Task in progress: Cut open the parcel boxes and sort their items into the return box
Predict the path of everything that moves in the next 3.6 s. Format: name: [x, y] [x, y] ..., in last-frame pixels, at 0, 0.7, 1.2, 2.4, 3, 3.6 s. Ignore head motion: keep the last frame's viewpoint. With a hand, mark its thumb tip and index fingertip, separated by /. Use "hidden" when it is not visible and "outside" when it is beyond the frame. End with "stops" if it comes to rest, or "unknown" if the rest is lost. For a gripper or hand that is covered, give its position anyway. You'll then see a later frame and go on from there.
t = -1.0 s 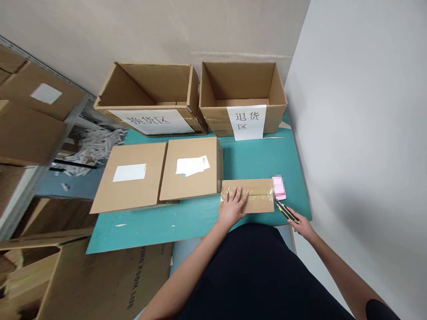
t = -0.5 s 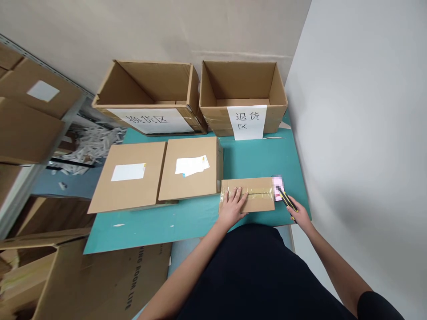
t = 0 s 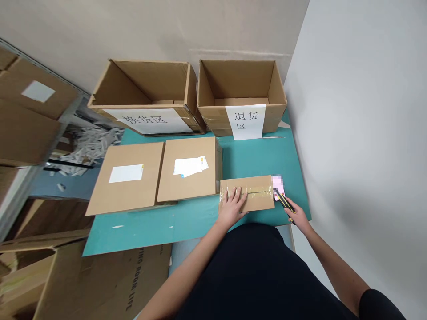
black and yellow utility knife: [284, 202] [283, 196] [283, 200] [284, 206] [283, 211] [282, 216]

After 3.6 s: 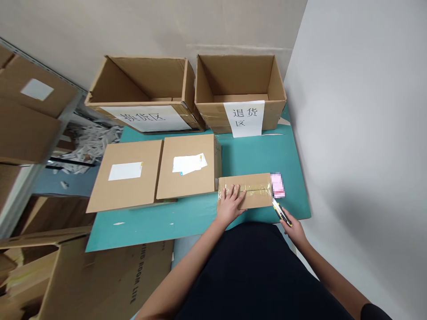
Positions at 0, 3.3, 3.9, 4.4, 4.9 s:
black and yellow utility knife: [282, 213] hidden [270, 165] [282, 184] [277, 185]
left hand: [244, 210]/[245, 192] [233, 187]/[225, 172] [235, 205]/[234, 184] [236, 207]/[242, 186] [238, 204]/[241, 185]

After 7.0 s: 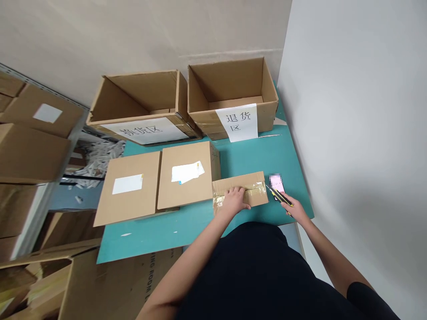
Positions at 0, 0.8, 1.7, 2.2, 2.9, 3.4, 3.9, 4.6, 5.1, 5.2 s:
black and yellow utility knife: [281, 197] [281, 197] [279, 206] [278, 194] [277, 197] [277, 197] [276, 195] [279, 204] [276, 196] [274, 196]
right hand: [281, 203]/[280, 193] [282, 204]/[279, 192] [279, 214]/[277, 202] [277, 201]/[278, 190] [276, 204]/[277, 193] [276, 203]/[278, 192] [275, 201]/[276, 191] [279, 210]/[279, 199] [274, 203]/[276, 192] [273, 203]/[275, 192]

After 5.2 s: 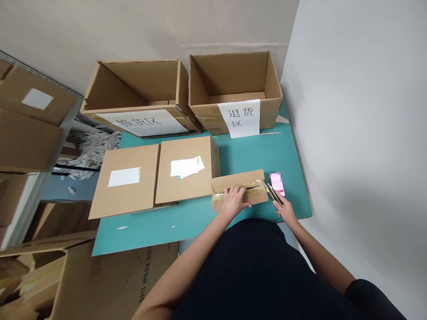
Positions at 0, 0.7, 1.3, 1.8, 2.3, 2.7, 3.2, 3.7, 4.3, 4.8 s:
black and yellow utility knife: [274, 195] [275, 195] [277, 203] [277, 203] [277, 199] [277, 195] [278, 195] [277, 202] [278, 196] [278, 196]
left hand: [250, 204]/[245, 193] [250, 205]/[245, 193] [250, 205]/[245, 194] [248, 204]/[247, 197] [248, 203]/[246, 197] [248, 202]/[245, 195] [248, 201]/[244, 195] [247, 200]/[244, 193] [245, 200]/[243, 199] [241, 188]/[241, 182]
right hand: [273, 201]/[275, 191] [273, 202]/[275, 191] [277, 210]/[277, 198] [276, 209]/[276, 198] [277, 206]/[277, 195] [277, 203]/[276, 191] [279, 202]/[276, 190] [278, 208]/[275, 196] [277, 202]/[276, 191] [277, 202]/[277, 192]

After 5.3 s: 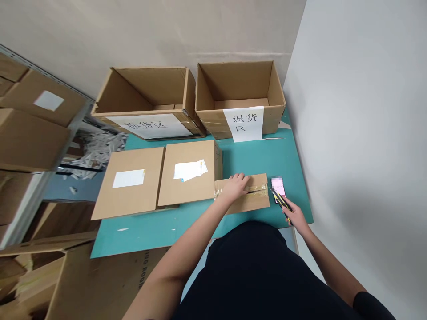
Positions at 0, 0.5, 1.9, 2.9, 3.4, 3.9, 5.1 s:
black and yellow utility knife: [282, 201] [276, 195] [275, 201] [274, 199] [271, 198] [272, 199] [275, 200]
right hand: [280, 207]/[281, 196] [275, 202]/[277, 192] [271, 206]/[275, 196] [270, 204]/[274, 195] [270, 205]/[274, 195] [268, 204]/[272, 194] [274, 205]/[278, 195]

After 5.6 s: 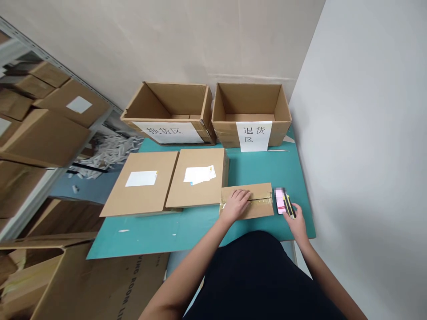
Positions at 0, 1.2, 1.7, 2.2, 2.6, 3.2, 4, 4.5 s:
black and yellow utility knife: [289, 205] [297, 194] [273, 220] stops
left hand: [249, 200]/[252, 194] [243, 220]/[245, 205] [244, 217]/[246, 203] [246, 217]/[247, 199] [243, 213]/[246, 209] [246, 223]/[248, 226] [242, 208]/[245, 204] [240, 208]/[247, 194]
right hand: [285, 211]/[291, 203] [296, 198]/[301, 196] [258, 202]/[253, 188] [260, 196]/[256, 187] [262, 184]/[260, 182] [264, 169]/[264, 171] [262, 185]/[259, 182] [258, 211]/[253, 208]

